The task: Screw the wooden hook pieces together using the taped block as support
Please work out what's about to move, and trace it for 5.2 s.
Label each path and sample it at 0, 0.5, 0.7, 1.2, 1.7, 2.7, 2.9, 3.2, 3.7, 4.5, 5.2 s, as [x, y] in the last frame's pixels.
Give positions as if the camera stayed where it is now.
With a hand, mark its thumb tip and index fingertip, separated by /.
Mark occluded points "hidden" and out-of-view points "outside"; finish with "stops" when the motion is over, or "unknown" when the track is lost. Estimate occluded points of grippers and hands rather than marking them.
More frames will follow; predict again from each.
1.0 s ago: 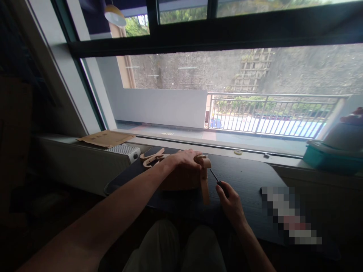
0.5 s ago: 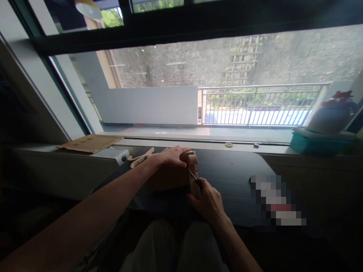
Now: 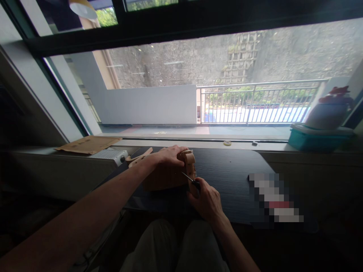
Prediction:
black-handled screwdriver: [193, 183] [189, 187] [188, 190] [188, 191] [204, 185] [200, 173] [204, 174] [200, 179] [195, 179] [194, 179] [191, 175]
wooden hook assembly: [191, 169] [191, 169] [190, 169] [190, 170] [191, 175] [191, 175] stops
left hand: [183, 165]/[189, 151] [183, 169]/[189, 150] [184, 171]/[189, 150] [190, 161]/[189, 150] [189, 162]/[189, 151] unknown
right hand: [191, 193]/[194, 182] [190, 194]/[194, 181] [191, 194]/[193, 183] [192, 195]/[193, 183] [208, 192]/[204, 183] [201, 178]/[197, 173] [205, 181]/[204, 168] [201, 184]/[198, 176] [194, 181]/[192, 176] [192, 182]/[189, 177] [196, 182]/[192, 179]

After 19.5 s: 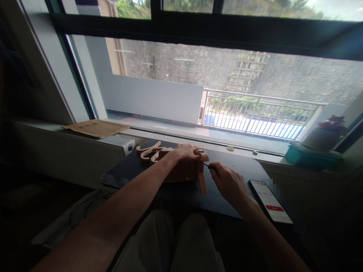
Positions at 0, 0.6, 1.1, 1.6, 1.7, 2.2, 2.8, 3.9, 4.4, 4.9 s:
black-handled screwdriver: [211, 167] [210, 167] [212, 168] [212, 167] [212, 167] [207, 152] [200, 145] [195, 143] stops
wooden hook assembly: [201, 171] [201, 171] [201, 171] [201, 170] [201, 171] [199, 166] [196, 159] [188, 153] stops
left hand: [203, 158]/[201, 151] [203, 158]/[201, 152] [203, 158]/[200, 153] [203, 158]/[200, 152] [204, 158]/[200, 153] [200, 151]/[193, 153] [195, 147]/[188, 150] [186, 141]/[179, 144] stops
right hand: [213, 170]/[210, 168] [215, 172]/[209, 167] [215, 173]/[210, 167] [212, 170]/[210, 168] [212, 169]/[210, 167] [209, 153]/[207, 151] [204, 144]/[200, 146] [196, 144]/[195, 143] [198, 144]/[197, 146] [200, 145]/[197, 145]

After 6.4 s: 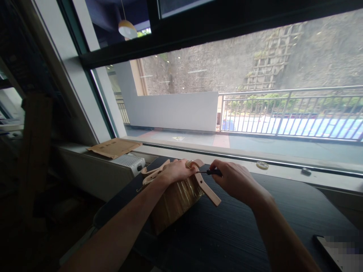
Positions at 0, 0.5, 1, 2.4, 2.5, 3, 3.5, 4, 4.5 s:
black-handled screwdriver: [210, 172] [211, 172] [212, 172] [211, 172] [211, 172] [212, 171] [211, 171] [227, 165] [217, 172]
right hand: [216, 174]/[212, 172] [215, 174]/[213, 172] [217, 174]/[214, 173] [218, 175]/[213, 172] [218, 174]/[213, 172] [217, 173]/[213, 171] [215, 173]/[210, 172] [227, 166]/[224, 165] [222, 175]/[211, 174]

